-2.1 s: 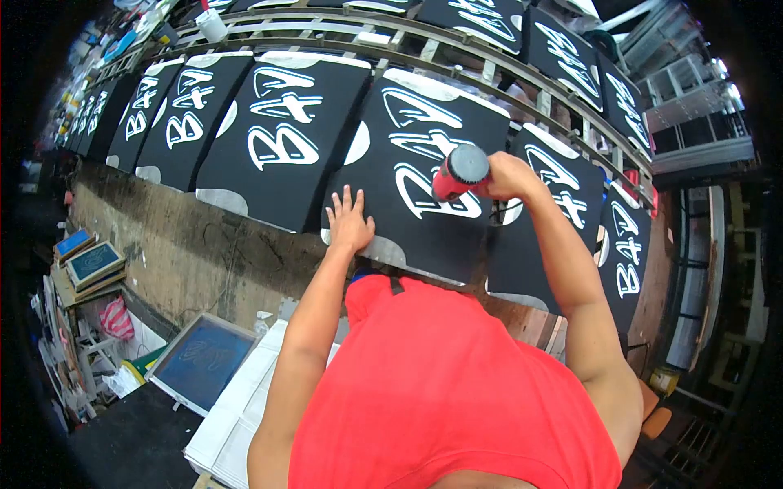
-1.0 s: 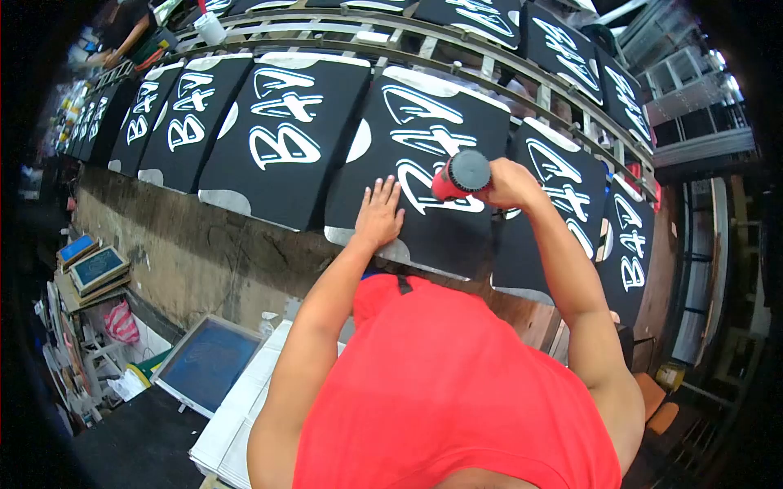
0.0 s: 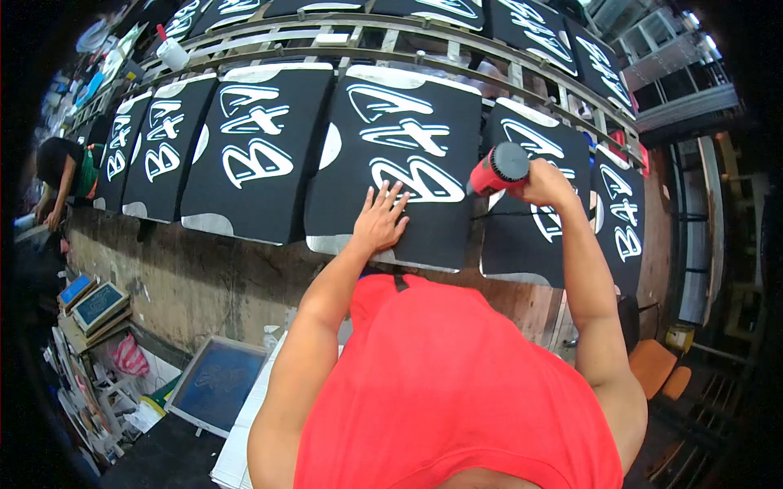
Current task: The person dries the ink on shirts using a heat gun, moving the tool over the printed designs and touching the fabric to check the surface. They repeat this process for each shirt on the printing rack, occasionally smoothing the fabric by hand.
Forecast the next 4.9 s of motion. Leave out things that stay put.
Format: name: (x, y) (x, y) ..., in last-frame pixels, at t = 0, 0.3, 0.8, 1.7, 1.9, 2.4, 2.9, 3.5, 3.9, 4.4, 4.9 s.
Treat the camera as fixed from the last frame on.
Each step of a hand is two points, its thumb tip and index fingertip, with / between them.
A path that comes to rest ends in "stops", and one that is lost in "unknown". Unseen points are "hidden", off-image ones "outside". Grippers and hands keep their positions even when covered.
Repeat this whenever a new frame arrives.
red and black heat gun: (498, 170) (489, 170) (405, 127) (526, 263) (537, 286) (572, 305) (608, 321) (603, 274) (591, 254) (593, 247) (572, 248)
left hand: (406, 214)/(407, 189) (405, 212)/(406, 190) (349, 176)/(351, 163) (372, 199)/(384, 170) (372, 198)/(384, 172) (385, 196)/(376, 167) (386, 196)/(376, 170) (384, 199)/(374, 175) (383, 202)/(376, 182) (470, 245)/(466, 235) (588, 273)/(570, 271)
right hand: (512, 186)/(518, 174) (502, 191)/(503, 177) (414, 142)/(422, 132) (509, 273)/(526, 267) (518, 292)/(528, 294) (556, 315)/(559, 314) (596, 331)/(597, 331) (589, 288)/(590, 288) (577, 274)/(573, 279) (582, 266)/(583, 256) (584, 294)/(589, 274)

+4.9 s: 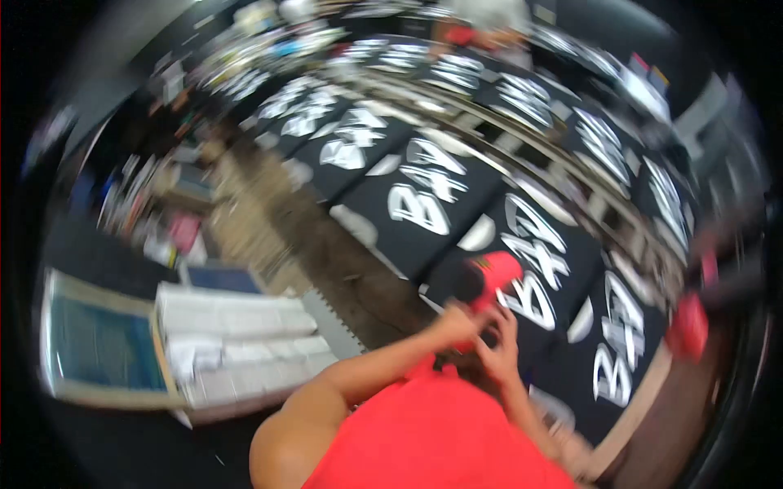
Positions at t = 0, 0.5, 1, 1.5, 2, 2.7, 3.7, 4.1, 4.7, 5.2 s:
red and black heat gun: (485, 280) (513, 181) (577, 175) (590, 185) (588, 196) (586, 208) (535, 168) (541, 170) (534, 166) (534, 168)
left hand: (494, 316)/(481, 311) (511, 205)/(507, 192) (566, 188)/(563, 171) (581, 195)/(578, 181) (577, 203)/(573, 189) (575, 212)/(572, 201) (515, 176)/(516, 163) (526, 177)/(523, 164) (522, 165)/(519, 156) (523, 167)/(521, 159)
right hand: (476, 331)/(488, 310) (561, 422)/(549, 420) (577, 433)/(560, 438) (571, 436)/(558, 446) (574, 323)/(586, 313) stops

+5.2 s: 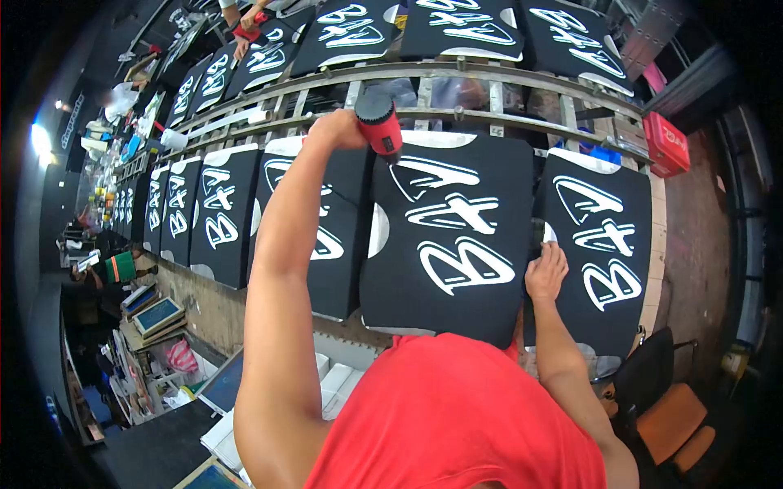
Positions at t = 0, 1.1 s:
red and black heat gun: (379, 123) (485, 134)
left hand: (364, 134)/(358, 123) (462, 141)/(455, 128)

